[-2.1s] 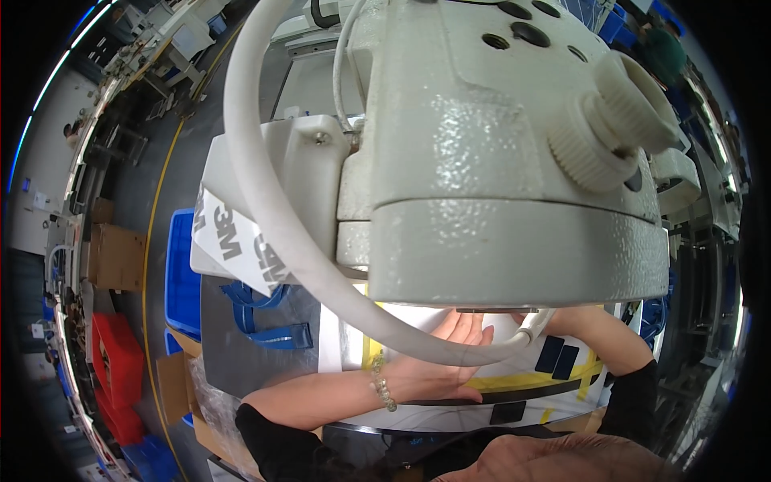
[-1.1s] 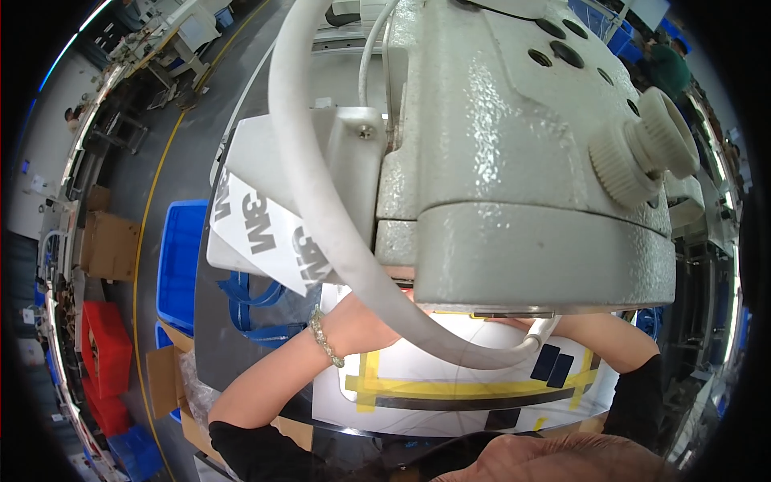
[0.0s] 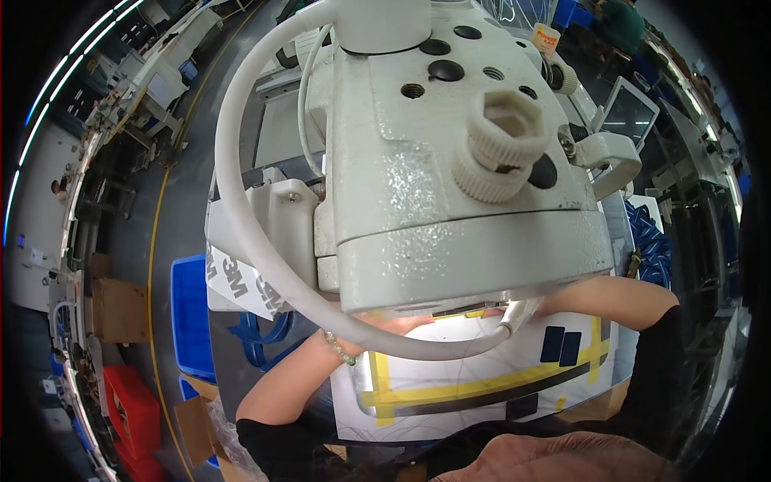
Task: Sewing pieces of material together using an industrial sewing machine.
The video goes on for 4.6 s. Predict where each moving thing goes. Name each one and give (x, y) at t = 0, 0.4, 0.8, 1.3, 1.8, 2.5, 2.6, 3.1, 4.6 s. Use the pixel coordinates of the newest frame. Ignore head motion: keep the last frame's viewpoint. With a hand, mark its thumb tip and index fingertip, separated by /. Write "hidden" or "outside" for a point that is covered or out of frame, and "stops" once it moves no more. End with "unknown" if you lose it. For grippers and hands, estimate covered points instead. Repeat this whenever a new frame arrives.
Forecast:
left hand: (428, 320)/(432, 304) (431, 319)/(443, 306) (428, 322)/(420, 309) (424, 322)/(420, 307) (424, 324)/(419, 310) stops

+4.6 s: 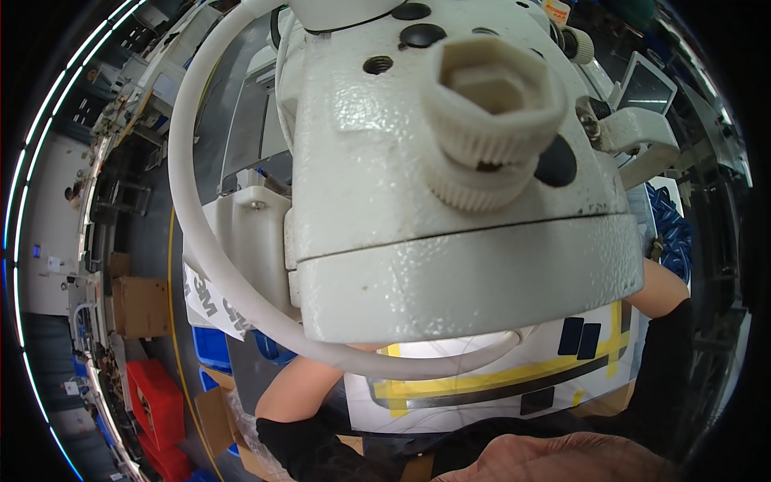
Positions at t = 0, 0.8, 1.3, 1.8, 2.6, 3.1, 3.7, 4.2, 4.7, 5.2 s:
blue webbing strap: hidden (622, 241) (610, 240) (613, 244) (620, 254) (614, 256) (615, 255) (621, 256) (602, 252) (601, 255)
right hand: (507, 286)/(492, 283) (502, 285)/(494, 284) (501, 285)/(480, 285) (507, 287)/(485, 281) (513, 292)/(498, 277) (508, 299)/(497, 278) (504, 285)/(497, 269) (520, 280)/(508, 256) (502, 309)/(508, 291) (513, 301)/(510, 292)

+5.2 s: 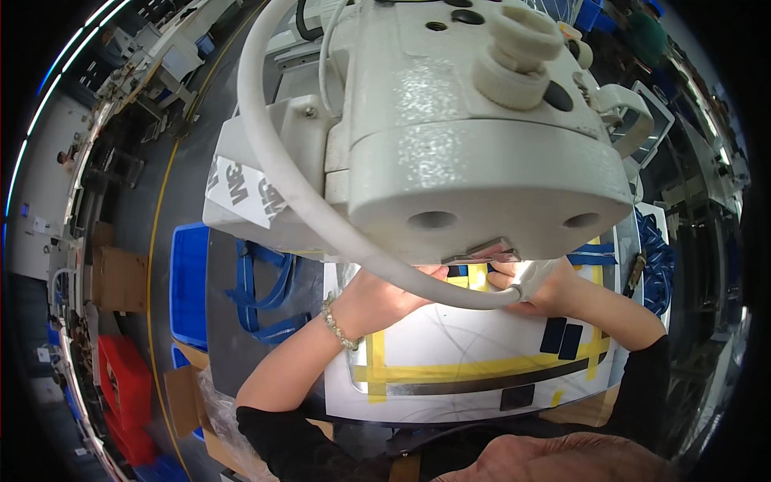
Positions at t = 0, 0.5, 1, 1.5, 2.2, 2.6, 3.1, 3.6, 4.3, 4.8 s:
blue webbing strap: (588, 255) hidden hidden hidden hidden hidden hidden hidden hidden (609, 260)
left hand: (433, 293)/(438, 274) (422, 305)/(427, 292) (434, 300)/(430, 291) (432, 298)/(441, 283) (429, 299)/(437, 285) (420, 297)/(428, 285) (430, 310)/(432, 298) (426, 301)/(431, 287) (426, 298)/(434, 279) (420, 296)/(413, 276)
right hand: (500, 295)/(498, 285) (498, 300)/(485, 283) (497, 296)/(475, 278) (500, 304)/(478, 292) (488, 280)/(473, 274) (490, 282)/(478, 278) (512, 293)/(503, 293) (499, 295)/(484, 286) (493, 294)/(491, 282) (491, 292)/(492, 284)

